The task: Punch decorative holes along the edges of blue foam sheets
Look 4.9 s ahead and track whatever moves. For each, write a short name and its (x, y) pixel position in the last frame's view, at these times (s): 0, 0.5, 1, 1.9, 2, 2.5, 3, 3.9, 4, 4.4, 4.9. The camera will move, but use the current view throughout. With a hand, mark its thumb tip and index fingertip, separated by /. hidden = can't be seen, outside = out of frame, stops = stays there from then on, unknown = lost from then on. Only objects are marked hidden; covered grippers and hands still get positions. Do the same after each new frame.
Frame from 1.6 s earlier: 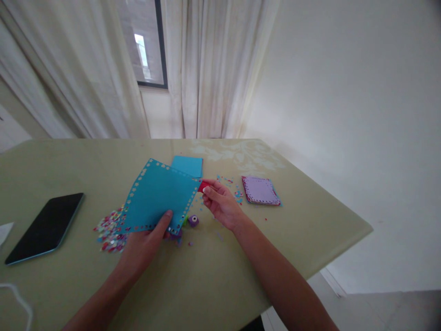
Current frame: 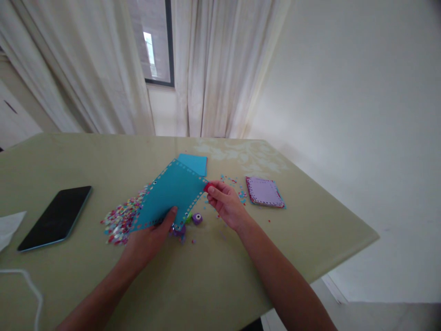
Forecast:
left hand: (175, 211)/(173, 214) (176, 209)/(167, 230) (177, 209)/(167, 226) (178, 207)/(166, 225) (178, 207)/(167, 225) (176, 207)/(169, 220) (176, 207)/(169, 222) (177, 207)/(168, 223) (176, 207)/(167, 224) stops
right hand: (208, 188)/(208, 185) (208, 188)/(208, 186) (208, 188)/(207, 186) (205, 193)/(206, 187) (205, 192)/(206, 187) (205, 192)/(205, 187) (205, 191)/(205, 189) (202, 195)/(201, 191) (201, 196)/(200, 191) (204, 192)/(203, 190) (210, 185)/(208, 190)

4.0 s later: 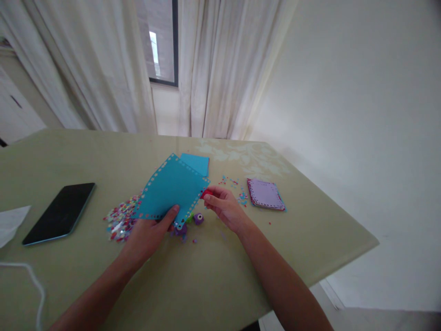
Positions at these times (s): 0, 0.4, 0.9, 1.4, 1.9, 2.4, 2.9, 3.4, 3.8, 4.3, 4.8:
blue sheet with punched edges: (172, 190) (174, 191) (176, 191) (176, 191) (179, 195) (181, 197) (171, 190) (167, 188) (176, 193) (191, 200) (189, 193)
red craft punch: (205, 194) (207, 193) (210, 191) (211, 190) (212, 191) (212, 191) (209, 193) (225, 191) hidden hidden hidden
left hand: (179, 207)/(169, 223) (179, 208)/(170, 224) (178, 208)/(170, 226) (179, 209)/(173, 221) (181, 210)/(177, 220) (182, 211)/(178, 220) (179, 206)/(175, 216) (180, 206)/(171, 224) (184, 208)/(181, 211) (181, 210)/(177, 193) (172, 207)/(171, 195)
right hand: (204, 197)/(202, 192) (206, 193)/(205, 191) (212, 186)/(210, 191) (211, 187)/(209, 188) (210, 188)/(210, 190) (209, 187)/(209, 192) (208, 193)/(209, 190) (223, 194)/(219, 187) (204, 192)/(204, 198) (208, 194)/(215, 175) (210, 191)/(217, 175)

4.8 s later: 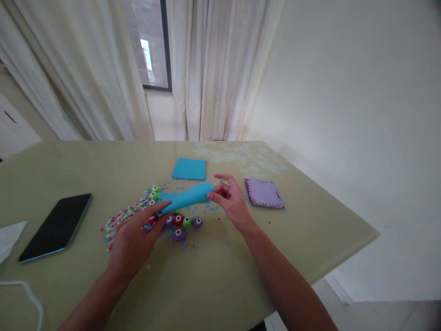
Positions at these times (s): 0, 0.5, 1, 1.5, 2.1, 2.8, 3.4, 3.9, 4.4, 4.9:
blue sheet with punched edges: (186, 198) (189, 209) (195, 232) (196, 229) (196, 225) (195, 225) (194, 225) (190, 221) (184, 209) (180, 207)
left hand: (170, 212)/(169, 201) (176, 209)/(172, 204) (181, 213)/(178, 210) (182, 214)/(177, 213) (185, 215)/(182, 212) (180, 211)/(177, 210) (180, 211)/(177, 211) (175, 208)/(172, 209) (160, 201)/(157, 204) (157, 201)/(152, 203)
right hand: (207, 194)/(213, 178) (201, 198)/(203, 196) (191, 214)/(193, 213) (192, 210)/(196, 212) (192, 211)/(194, 206) (189, 212)/(191, 207) (189, 212)/(190, 206) (183, 231)/(185, 213) (189, 218)/(193, 211) (193, 215)/(197, 202)

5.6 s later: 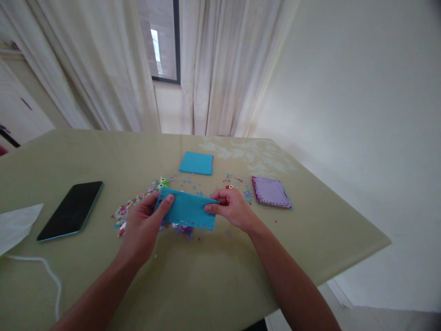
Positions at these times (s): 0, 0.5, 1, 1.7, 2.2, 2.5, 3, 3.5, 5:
blue sheet with punched edges: (188, 209) (187, 220) (198, 219) (196, 229) (191, 225) (187, 219) (184, 214) (176, 206) (165, 192)
left hand: (175, 197)/(173, 195) (183, 202)/(180, 203) (190, 205)/(188, 208) (196, 210)/(193, 208) (183, 202)/(181, 203) (178, 197)/(177, 196) (171, 193)/(173, 193) (180, 196)/(173, 196) (170, 192)/(169, 194)
right hand: (202, 210)/(209, 208) (197, 214)/(203, 214) (197, 212)/(205, 217) (194, 216)/(208, 226) (199, 216)/(217, 226) (202, 214)/(216, 225) (203, 211)/(208, 223) (198, 204)/(200, 216) (200, 222)/(201, 210)

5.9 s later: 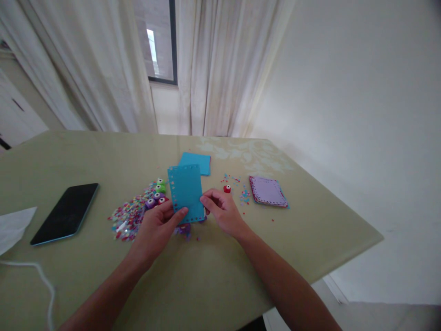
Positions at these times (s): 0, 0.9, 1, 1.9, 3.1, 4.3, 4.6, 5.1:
blue sheet with punched edges: (186, 194) (177, 193) (177, 193) (178, 194) (179, 193) (181, 194) (171, 190) (168, 189)
purple craft punch: hidden (201, 198) (201, 199) (202, 197) (198, 208) (199, 206) (207, 195) (237, 185)
left hand: (192, 209)/(190, 205) (185, 202)/(184, 196) (185, 203)/(184, 196) (187, 202)/(185, 196) (187, 204)/(186, 199) (188, 205)/(188, 200) (182, 201)/(180, 198) (177, 198)/(174, 193)
right hand: (201, 195)/(200, 204) (201, 202)/(196, 192) (202, 200)/(196, 192) (205, 192)/(198, 194) (192, 215)/(193, 204) (190, 211)/(195, 206) (203, 198)/(205, 191) (237, 185)/(233, 181)

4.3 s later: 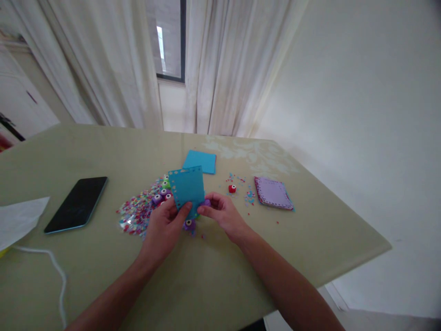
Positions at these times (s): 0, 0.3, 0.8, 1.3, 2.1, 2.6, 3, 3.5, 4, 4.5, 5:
blue sheet with punched edges: (187, 191) (178, 187) (175, 186) (174, 186) (189, 192) (194, 193) (192, 194) (191, 194) (181, 188) (172, 184) (160, 182)
red craft punch: (232, 188) (232, 188) (232, 188) (233, 189) (211, 201) (210, 204) (207, 206) (206, 204) (209, 198) (236, 188) (238, 187)
purple craft punch: (205, 204) (213, 193) (242, 185) stops
left hand: (195, 203)/(194, 197) (189, 198)/(186, 195) (184, 196)/(181, 190) (182, 195)/(178, 188) (195, 204)/(192, 199) (196, 209)/(194, 210) (195, 208)/(193, 212) (195, 207)/(191, 213) (191, 200)/(190, 197) (183, 194)/(180, 191) (179, 194)/(174, 195)
right hand: (196, 209)/(201, 204) (208, 196)/(211, 190) (241, 185)/(238, 181) (229, 190)/(230, 187) (199, 211)/(204, 199) (197, 216)/(205, 202) (199, 210)/(201, 207) (197, 207)/(203, 209) (201, 203)/(203, 198) (235, 189)/(230, 185) (185, 235)/(184, 224)

